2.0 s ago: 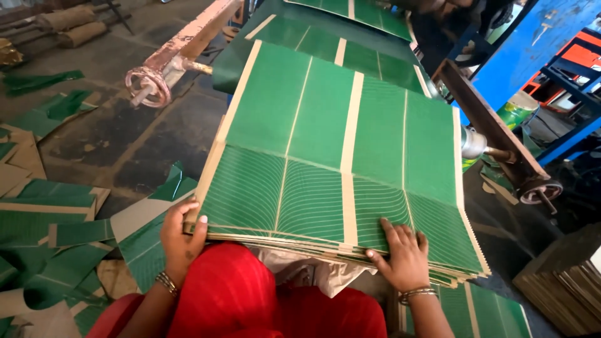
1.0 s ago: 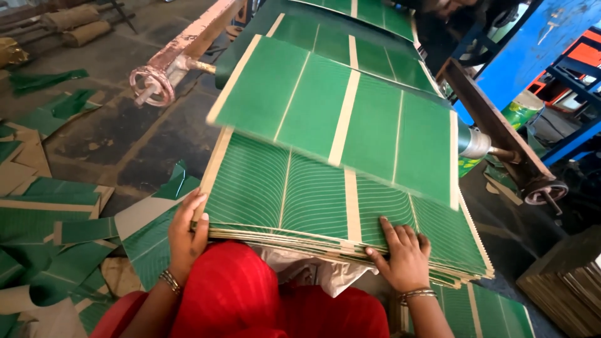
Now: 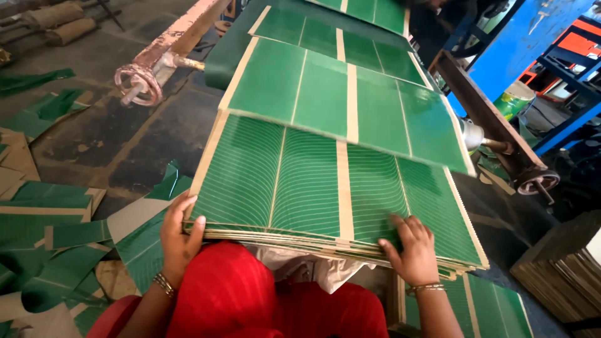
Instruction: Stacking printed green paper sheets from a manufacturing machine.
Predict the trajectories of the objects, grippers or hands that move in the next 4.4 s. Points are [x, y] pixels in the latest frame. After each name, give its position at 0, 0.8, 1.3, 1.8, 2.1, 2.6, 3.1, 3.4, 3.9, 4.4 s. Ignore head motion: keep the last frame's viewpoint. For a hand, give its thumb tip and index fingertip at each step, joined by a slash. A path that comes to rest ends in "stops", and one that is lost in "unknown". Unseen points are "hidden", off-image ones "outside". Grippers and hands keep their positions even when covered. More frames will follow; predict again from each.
thick stack of green printed sheets: [333, 190] [331, 184] [335, 201] [336, 182] [334, 196] [331, 183] [333, 194] [334, 200] [333, 184] [333, 209]
left hand: [203, 217]/[194, 196] [201, 216]/[192, 192] [196, 210]/[194, 190] [198, 213]/[195, 193] [196, 212]/[195, 192] [197, 218]/[176, 189] [197, 211]/[190, 191] [197, 213]/[181, 189] [201, 216]/[190, 192] [202, 216]/[167, 188]

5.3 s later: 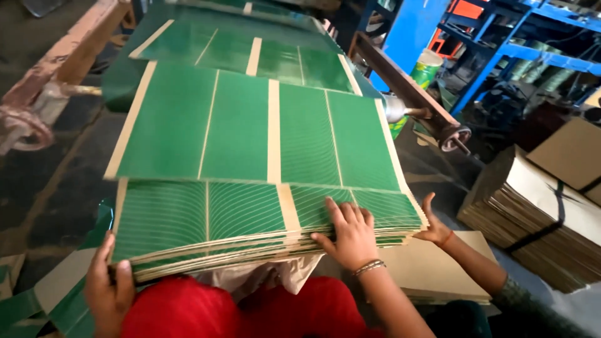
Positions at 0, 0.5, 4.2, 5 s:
thick stack of green printed sheets: [268, 211] [289, 187] [592, 324] [592, 324]
right hand: [312, 234]/[332, 198] [313, 241]/[333, 208] [409, 237]/[403, 234] [403, 226]/[397, 226]

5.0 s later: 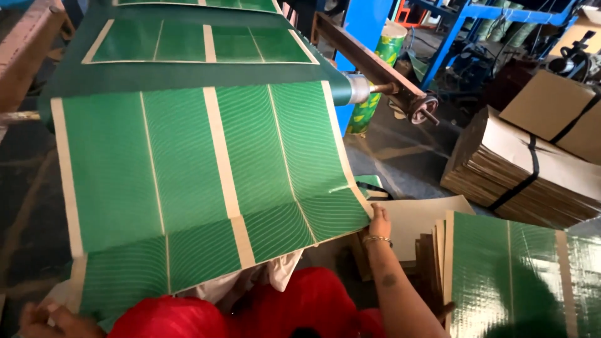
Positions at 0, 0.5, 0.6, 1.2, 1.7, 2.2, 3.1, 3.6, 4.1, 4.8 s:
thin stack of green printed sheets: [225, 239] [228, 216] [231, 216] [230, 240] [229, 219] [227, 253] [215, 243] [215, 217] [219, 238] [231, 213]
left hand: [59, 311]/[38, 310] [84, 295]/[80, 285] [81, 293]/[81, 289] [73, 300]/[69, 298] [75, 290]/[83, 286] [56, 296]/[48, 294] unknown

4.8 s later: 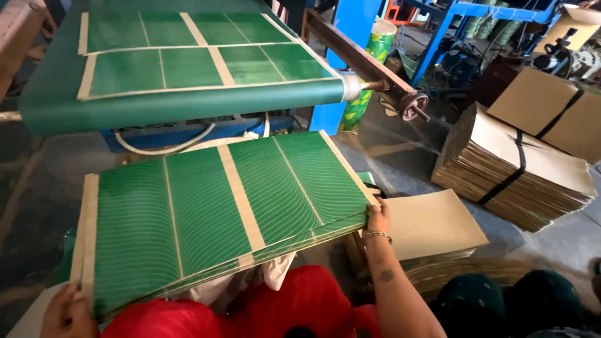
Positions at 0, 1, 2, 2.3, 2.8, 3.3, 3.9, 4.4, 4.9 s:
thin stack of green printed sheets: [225, 214] [226, 232] [223, 213] [228, 215] [229, 237] [222, 219] [219, 214] [228, 203] [240, 226]
left hand: [80, 300]/[74, 288] [95, 298]/[86, 292] [84, 300]/[79, 286] [83, 298]/[86, 295] [79, 301]/[69, 293] [74, 296]/[80, 294] [71, 307]/[62, 301] [76, 296]/[68, 286] [84, 295]/[61, 281]
right hand: [370, 204]/[375, 197] [387, 199]/[382, 198] [376, 201]/[372, 197] [378, 199]/[374, 198] [383, 199]/[379, 198] [369, 200]/[369, 197] [371, 199]/[369, 195] [373, 198]/[371, 194] [385, 196]/[376, 194]

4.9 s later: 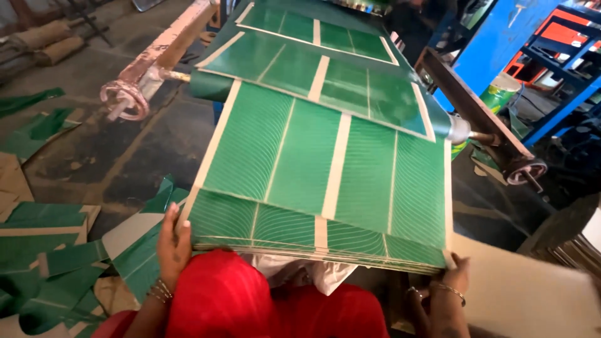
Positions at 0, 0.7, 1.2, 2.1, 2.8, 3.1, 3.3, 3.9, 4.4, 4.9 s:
thin stack of green printed sheets: [315, 223] [317, 231] [318, 195] [316, 199] [315, 221] [319, 205] [322, 203] [319, 203] [313, 204] [311, 216]
left hand: [187, 224]/[176, 206] [171, 223]/[168, 209] [189, 219]/[187, 210] [188, 221]/[185, 207] [179, 221]/[175, 212] [192, 222]/[189, 207] [197, 224]/[195, 210] [187, 221]/[183, 208] [181, 222]/[179, 219] [183, 220]/[179, 219]
right hand: [464, 258]/[453, 252] [467, 259]/[462, 259] [465, 245]/[467, 248] [454, 258]/[452, 256] [471, 258]/[460, 253] [483, 264]/[472, 255] [473, 264]/[467, 257] [465, 257]/[464, 254] [460, 262]/[460, 258] [461, 260]/[458, 255]

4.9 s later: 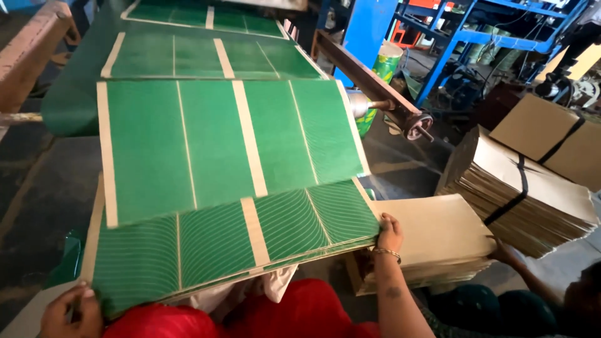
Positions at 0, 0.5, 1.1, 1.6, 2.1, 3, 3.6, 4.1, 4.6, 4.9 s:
thin stack of green printed sheets: [239, 230] [243, 216] [262, 227] [261, 205] [264, 207] [256, 215] [249, 207] [254, 230] [248, 206] [252, 219]
left hand: [86, 294]/[82, 294] [80, 293]/[76, 298] [90, 295]/[79, 290] [176, 276]/[170, 274] [183, 267]/[180, 262] [195, 275]/[182, 275] [195, 273]/[188, 270] stops

